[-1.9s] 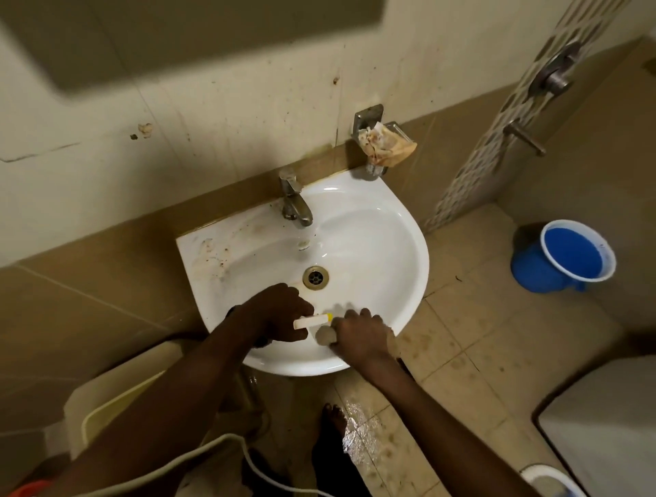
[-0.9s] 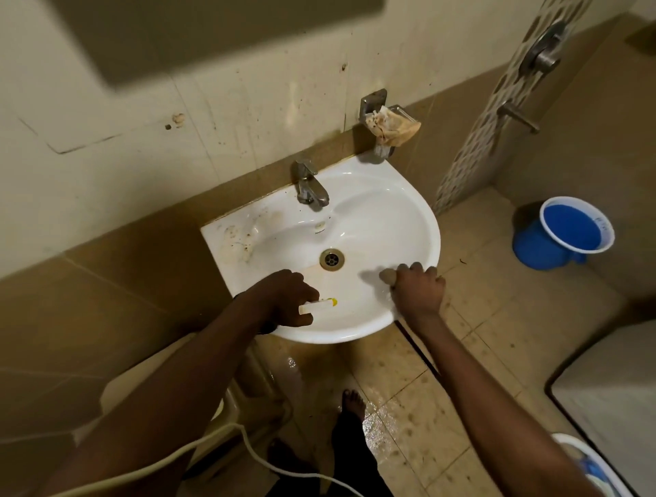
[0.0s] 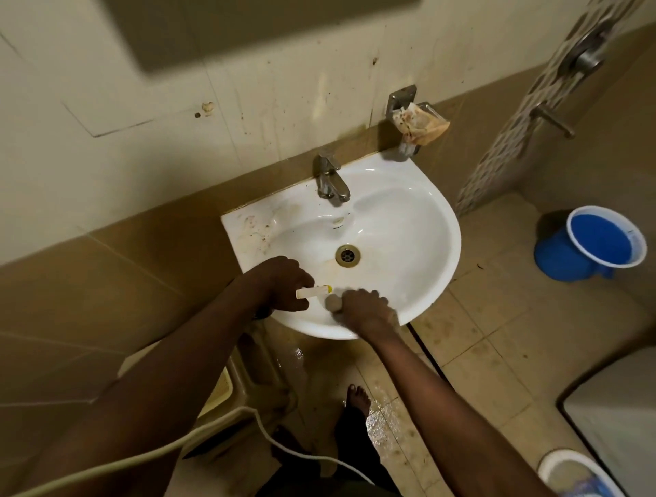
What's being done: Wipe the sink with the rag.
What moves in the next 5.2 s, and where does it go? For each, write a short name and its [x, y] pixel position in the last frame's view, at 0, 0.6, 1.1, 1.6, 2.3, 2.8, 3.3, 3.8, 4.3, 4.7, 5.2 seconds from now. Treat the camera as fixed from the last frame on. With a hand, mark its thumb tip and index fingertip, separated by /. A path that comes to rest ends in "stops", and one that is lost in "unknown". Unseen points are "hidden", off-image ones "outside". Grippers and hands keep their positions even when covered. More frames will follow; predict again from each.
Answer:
black spray bottle with white and yellow nozzle: [309, 292] [302, 302] [297, 304] [275, 305] [236, 299] [229, 286] [225, 280] [256, 284] [267, 265] [268, 267] [283, 269]
brownish-grey rag: [335, 302] [333, 307] [355, 301] [351, 324] [291, 311] [283, 316] [277, 310] [320, 307] [297, 279] [292, 271] [319, 296]
left hand: [311, 296]/[314, 284] [304, 306]/[306, 292] [297, 309]/[302, 294] [270, 315]/[268, 308] [241, 306]/[239, 304] [236, 295]/[239, 283] [234, 286]/[231, 278] [257, 291]/[253, 284] [268, 269]/[270, 255] [268, 270]/[265, 263] [284, 270]/[283, 260]
right hand: [338, 312]/[346, 306] [333, 314]/[344, 306] [357, 307]/[364, 301] [360, 334]/[347, 323] [298, 321]/[286, 307] [283, 326]/[273, 310] [275, 320]/[270, 303] [323, 316]/[315, 304] [297, 289]/[299, 275] [290, 281]/[295, 265] [320, 300]/[318, 287]

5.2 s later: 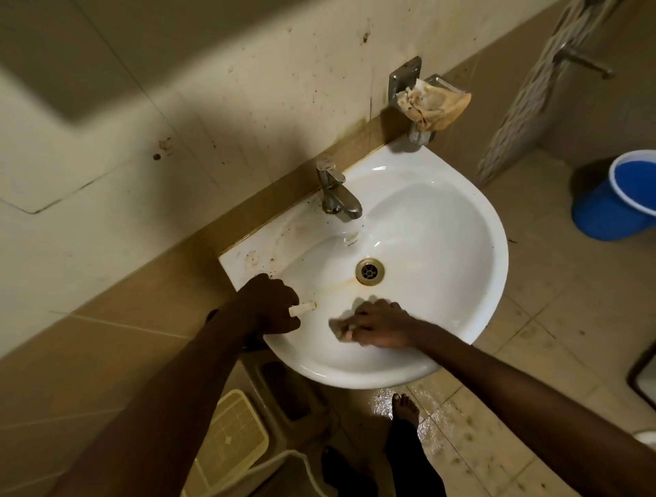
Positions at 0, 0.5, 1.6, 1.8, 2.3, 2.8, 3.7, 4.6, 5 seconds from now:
black spray bottle with white and yellow nozzle: [299, 309] [302, 297] [232, 309] [229, 316] [220, 300] [219, 282] [233, 246] [246, 226] [236, 245]
brownish-grey rag: [346, 330] [331, 337] [307, 352] [265, 330] [252, 294] [250, 268] [265, 246] [257, 264] [258, 307]
left hand: [300, 313]/[297, 298] [304, 300]/[301, 284] [232, 312]/[230, 302] [234, 319]/[229, 309] [229, 303]/[223, 295] [238, 280]/[211, 289] [258, 246]/[237, 256] [269, 231]/[241, 247] [259, 249]/[230, 259]
right hand: [348, 336]/[343, 318] [339, 351]/[324, 328] [314, 365]/[297, 335] [267, 347]/[257, 317] [252, 312]/[250, 290] [244, 284]/[251, 263] [263, 260]/[275, 241] [254, 287]/[261, 259] [260, 324]/[250, 303]

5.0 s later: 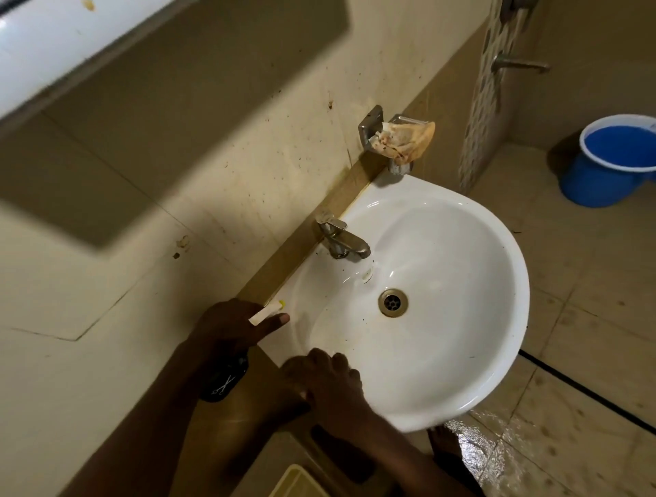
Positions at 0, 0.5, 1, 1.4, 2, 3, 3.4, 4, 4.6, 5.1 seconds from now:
black spray bottle with white and yellow nozzle: [262, 315] [279, 321] [301, 309] [303, 309] [317, 302] [299, 290] [287, 293] [302, 285] [308, 279] [314, 277]
brownish-grey rag: [297, 370] [307, 362] [305, 364] [307, 343] [314, 348] [331, 375] [303, 322] [296, 320] [344, 300] [355, 262]
left hand: [286, 313]/[259, 329] [300, 323]/[269, 336] [321, 316]/[292, 325] [323, 318]/[291, 322] [336, 306]/[303, 308] [324, 292]/[294, 303] [311, 295]/[281, 312] [323, 287]/[293, 301] [331, 280]/[303, 292] [337, 279]/[304, 294]
right hand: [303, 387]/[288, 369] [309, 382]/[304, 363] [307, 382]/[303, 362] [309, 360]/[308, 335] [318, 366]/[318, 340] [335, 389]/[327, 369] [293, 343]/[306, 316] [283, 345]/[300, 316] [320, 286]/[309, 293] [356, 264]/[366, 257]

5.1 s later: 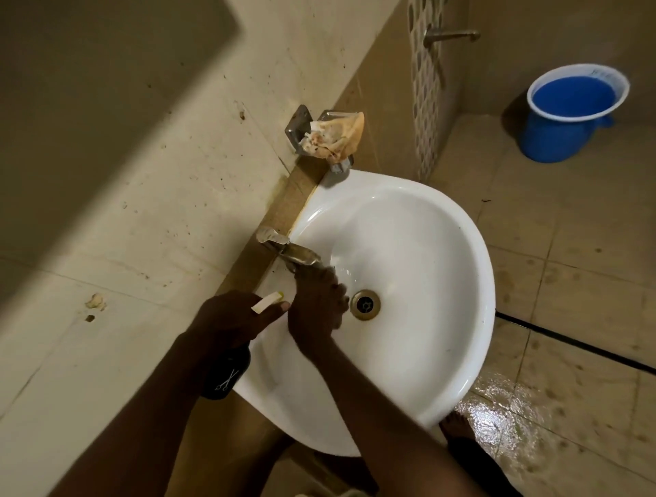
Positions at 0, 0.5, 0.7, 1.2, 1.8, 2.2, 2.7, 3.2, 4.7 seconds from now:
black spray bottle with white and yellow nozzle: [264, 303] [274, 314] [286, 308] [294, 293] [286, 296] [291, 290] [291, 287] [303, 291] [281, 335]
brownish-grey rag: [311, 275] [304, 310] [337, 279] [324, 275] [332, 235] [323, 300] [347, 243] [346, 259] [325, 345]
left hand: [288, 300]/[259, 323] [294, 313]/[263, 328] [305, 305]/[275, 316] [313, 285]/[292, 297] [304, 291]/[286, 299] [309, 287]/[289, 296] [309, 284]/[297, 289] [319, 289]/[302, 292] [295, 336]/[276, 332]
right hand: [312, 277]/[322, 267] [294, 323]/[300, 310] [334, 284]/[342, 271] [312, 292]/[315, 270] [322, 253]/[328, 237] [313, 308]/[320, 294] [345, 248]/[348, 237] [344, 264]/[355, 252] [326, 360]/[322, 347]

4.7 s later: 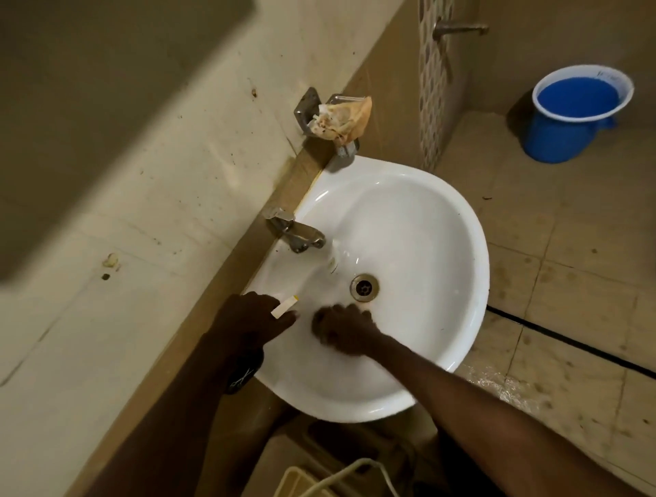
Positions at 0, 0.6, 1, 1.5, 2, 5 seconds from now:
black spray bottle with white and yellow nozzle: [283, 307] [253, 322] [275, 324] [276, 312] [275, 316] [262, 283]
brownish-grey rag: [324, 322] [276, 354] [301, 329] [321, 330] [341, 284] [300, 274]
left hand: [297, 308]/[278, 306] [272, 324]/[250, 334] [289, 327]/[272, 321] [288, 311]/[275, 305] [291, 311]/[274, 310] [283, 284]/[268, 305]
right hand: [325, 336]/[321, 324] [272, 373]/[270, 353] [299, 339]/[303, 325] [323, 341]/[319, 334] [341, 307]/[343, 297] [298, 287]/[295, 275]

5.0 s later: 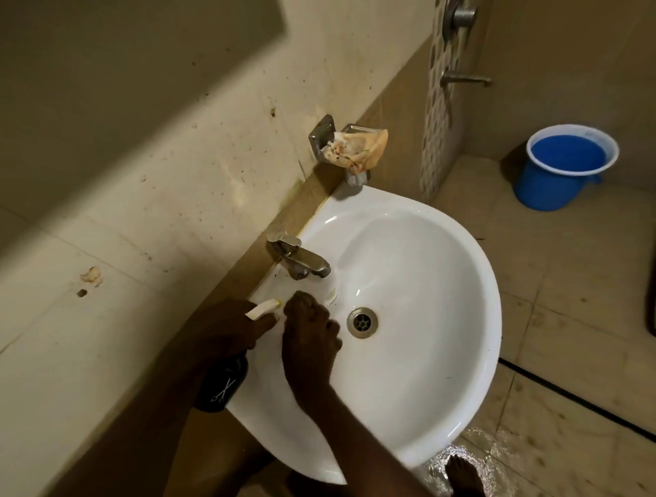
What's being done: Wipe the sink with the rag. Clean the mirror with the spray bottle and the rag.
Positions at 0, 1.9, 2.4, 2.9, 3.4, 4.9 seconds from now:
black spray bottle with white and yellow nozzle: [259, 310] [270, 297] [296, 304] [314, 317] [322, 324] outside
brownish-grey rag: [299, 303] [313, 282] [339, 325] [330, 315] [368, 267] outside
left hand: [282, 313]/[263, 336] [285, 293]/[266, 301] [306, 300]/[284, 309] [324, 316]/[302, 310] [325, 319]/[308, 326] outside
right hand: [295, 317]/[294, 304] [309, 289]/[313, 281] [340, 344]/[336, 331] [322, 325]/[325, 313] [371, 272]/[369, 266] outside

